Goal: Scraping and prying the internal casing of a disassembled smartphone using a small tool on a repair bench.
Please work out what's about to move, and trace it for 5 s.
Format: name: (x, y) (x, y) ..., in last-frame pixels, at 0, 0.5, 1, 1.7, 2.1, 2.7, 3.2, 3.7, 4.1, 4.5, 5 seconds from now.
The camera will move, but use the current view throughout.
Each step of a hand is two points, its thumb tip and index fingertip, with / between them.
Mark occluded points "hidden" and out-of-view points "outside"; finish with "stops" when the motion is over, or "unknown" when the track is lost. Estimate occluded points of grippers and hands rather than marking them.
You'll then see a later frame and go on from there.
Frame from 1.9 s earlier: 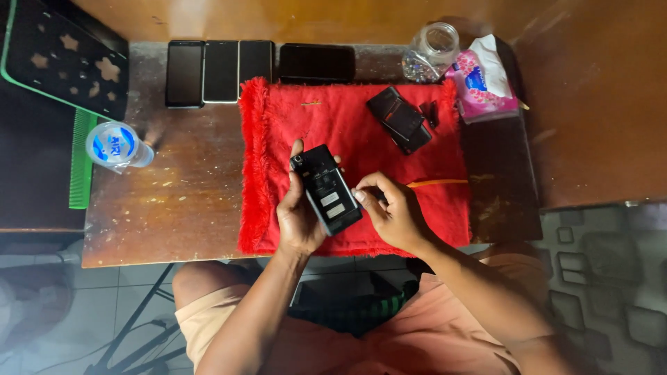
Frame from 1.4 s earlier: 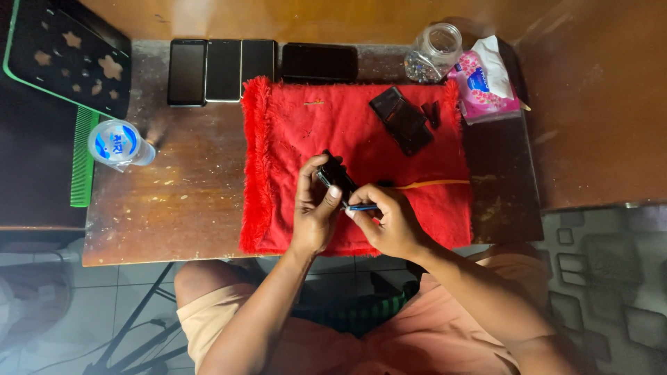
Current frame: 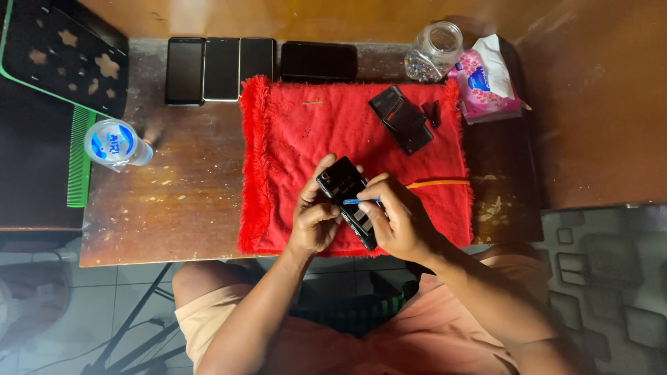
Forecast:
black disassembled smartphone: (352, 202) (360, 211) (358, 204) (356, 208) (355, 208) (357, 201) (360, 204) (355, 201) (359, 212) (364, 230) (354, 245)
small blue pry tool: (362, 201) (374, 211) (375, 211) (372, 211) (371, 209) (374, 202) (381, 196) (376, 198) (389, 183) (385, 190) hidden
left hand: (341, 214)/(335, 153) (353, 226)/(352, 169) (356, 223)/(348, 163) (349, 215)/(346, 165) (346, 215)/(346, 171) (347, 210)/(345, 177) (348, 206)/(342, 182) (339, 206)/(328, 166) (341, 226)/(349, 166) (350, 235)/(370, 186) (349, 241)/(375, 205)
right hand: (364, 200)/(361, 197) (361, 210)/(365, 208) (361, 208)/(365, 207) (357, 210)/(362, 205) (356, 214)/(362, 205) (354, 214)/(357, 203) (365, 205)/(364, 199) (362, 213)/(358, 202) (382, 185)/(377, 181) (378, 191)/(371, 190) (373, 211)/(372, 216)

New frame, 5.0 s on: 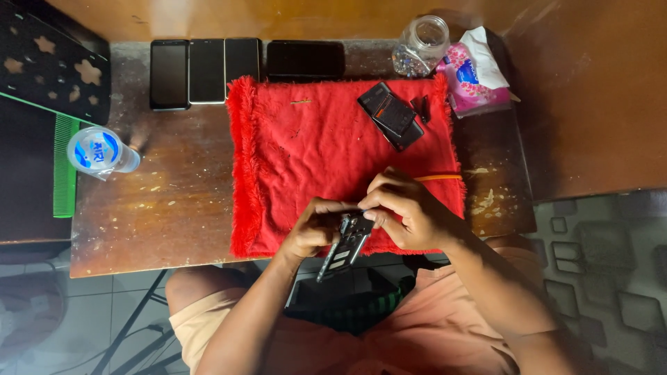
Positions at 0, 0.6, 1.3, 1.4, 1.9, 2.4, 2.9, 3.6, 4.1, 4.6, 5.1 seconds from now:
black disassembled smartphone: (346, 245) (337, 239) (341, 245) (340, 241) (335, 231) (333, 228) (329, 211) (325, 200) (340, 201) (328, 208) (332, 210)
small blue pry tool: hidden hidden hidden hidden (372, 201) (373, 195) (388, 176) (348, 212) (367, 210) (353, 192) (347, 205)
left hand: (341, 241)/(366, 203) (334, 235)/(363, 213) (335, 230)/(365, 222) (338, 229)/(360, 217) (333, 214)/(348, 195) (329, 202)/(342, 192) (316, 184)/(331, 170) (303, 196)/(305, 148) (341, 216)/(328, 159) (323, 178)/(329, 174) (323, 213)/(321, 197)
right hand: (363, 210)/(362, 215) (364, 209)/(372, 220) (365, 206)/(369, 219) (364, 207)/(362, 211) (353, 209)/(355, 195) (353, 202)/(355, 190) (370, 178)/(371, 165) (330, 219)/(336, 201) (350, 216)/(352, 214) (354, 186)/(348, 188) (351, 204)/(346, 203)

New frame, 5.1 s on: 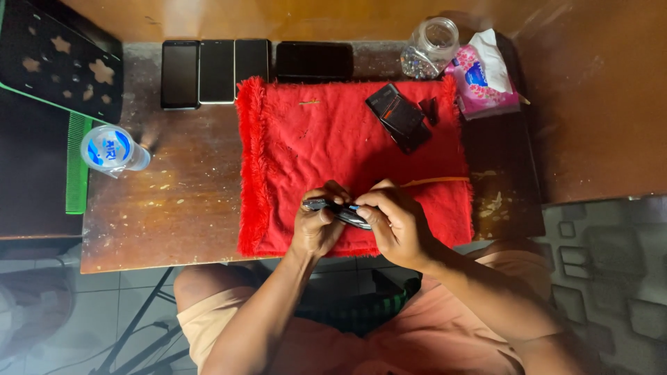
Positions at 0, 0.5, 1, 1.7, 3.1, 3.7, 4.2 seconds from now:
small blue pry tool: (356, 207) (354, 207) hidden hidden hidden (366, 211) (387, 208)
left hand: (332, 215)/(329, 199) (330, 210)/(328, 199) (343, 201)/(342, 190) (358, 218)/(352, 192) (371, 216)/(360, 206) (363, 224)/(352, 213) (370, 226)/(367, 213)
right hand: (360, 206)/(355, 204) (360, 211)/(353, 209) (354, 210)/(359, 212) (361, 215)/(367, 212) (363, 206)/(371, 204) (363, 212)/(368, 210) (366, 220)/(373, 212)

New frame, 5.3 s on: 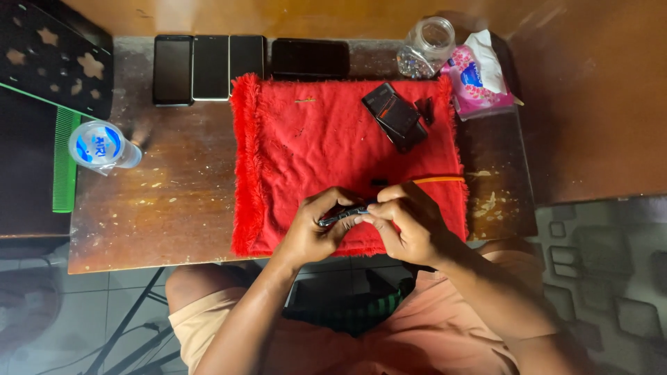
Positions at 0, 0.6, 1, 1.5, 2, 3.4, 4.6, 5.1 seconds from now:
black disassembled smartphone: (345, 216) (345, 213) (335, 204) (312, 194) (315, 199) (303, 198) (336, 186) (351, 196)
small blue pry tool: (371, 209) (377, 190) (381, 178) (363, 193) (367, 205) (360, 204) (389, 184) (369, 196)
left hand: (369, 216)/(358, 207) (368, 214)/(360, 207) (343, 184)/(339, 175) (308, 169)/(306, 162) (321, 176)/(314, 162) (302, 168)/(295, 161) (317, 180)/(283, 150) (359, 199)/(354, 189)
right hand: (368, 213)/(371, 213) (364, 208)/(368, 223) (379, 178)/(380, 173) (355, 192)/(352, 190) (357, 210)/(360, 212) (342, 204)/(353, 209) (369, 193)/(371, 191) (369, 200)/(370, 193)

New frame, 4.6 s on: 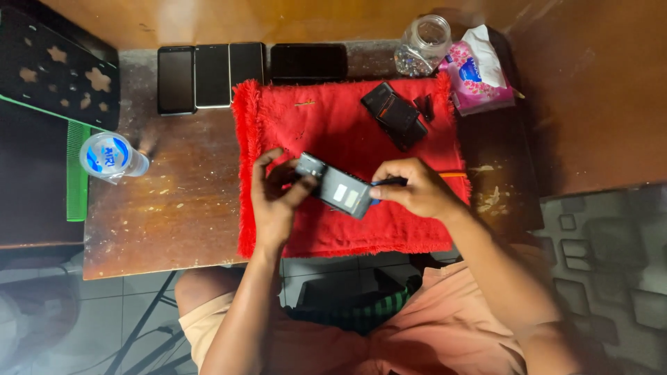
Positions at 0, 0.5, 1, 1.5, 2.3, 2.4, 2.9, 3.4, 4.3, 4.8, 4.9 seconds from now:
black disassembled smartphone: (336, 185) (351, 195) (355, 195) (356, 193) (355, 190) (355, 190) (354, 188) (357, 196) (350, 198) (334, 180) (329, 179)
small blue pry tool: (388, 181) (368, 194) (372, 191) (374, 187) hidden hidden hidden hidden hidden (376, 172) (376, 172)
left hand: (316, 180)/(283, 152) (359, 198)/(354, 188) (356, 191)/(347, 208) (352, 191)/(353, 201) (351, 187)/(346, 195) (351, 187)/(348, 194) (348, 187)/(348, 190) (354, 190)/(348, 202) (357, 194)/(348, 192) (340, 175)/(328, 167) (327, 166)/(316, 160)
right hand: (369, 192)/(371, 190) (369, 198)/(370, 191) (373, 192)/(369, 191) (378, 186)/(372, 187) (380, 185)/(366, 183) (380, 184)/(367, 182) (381, 185)/(367, 181) (375, 193)/(384, 195) (369, 194)/(382, 200) (364, 174)/(364, 179) (353, 190)/(360, 178)

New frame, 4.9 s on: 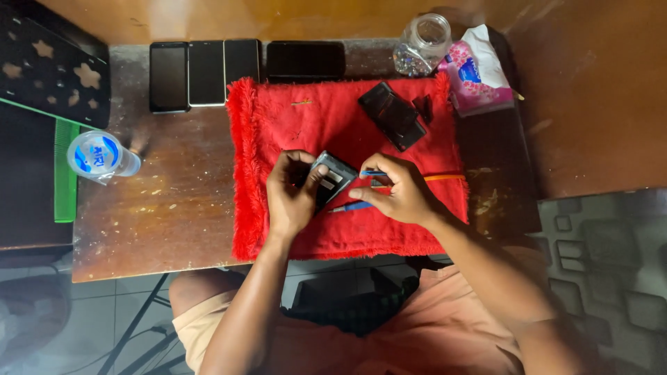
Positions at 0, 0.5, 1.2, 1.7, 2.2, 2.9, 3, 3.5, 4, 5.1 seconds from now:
black disassembled smartphone: (326, 180) (334, 195) (342, 202) (323, 188) (308, 182) (322, 178) (321, 178) (329, 208) (332, 225) (333, 198)
small blue pry tool: (374, 173) (367, 167) (374, 172) (365, 166) (354, 192) (364, 194) (363, 194) (378, 198) (381, 194) (357, 191)
left hand: (325, 167)/(313, 160) (329, 162)/(330, 163) (321, 166)/(342, 173) (284, 151)/(316, 141) (240, 167)/(290, 139) (296, 172)/(280, 164) (291, 171)/(276, 169) (322, 197)/(314, 168) (349, 232)/(354, 202) (345, 194)/(324, 177)
right hand: (350, 192)/(358, 179) (349, 171)/(352, 152) (349, 176)/(349, 158) (347, 180)/(359, 158) (327, 224)/(338, 175) (334, 208)/(350, 170) (335, 208)/(351, 171) (359, 227)/(351, 184) (367, 221)/(360, 171) (363, 189)/(356, 195)

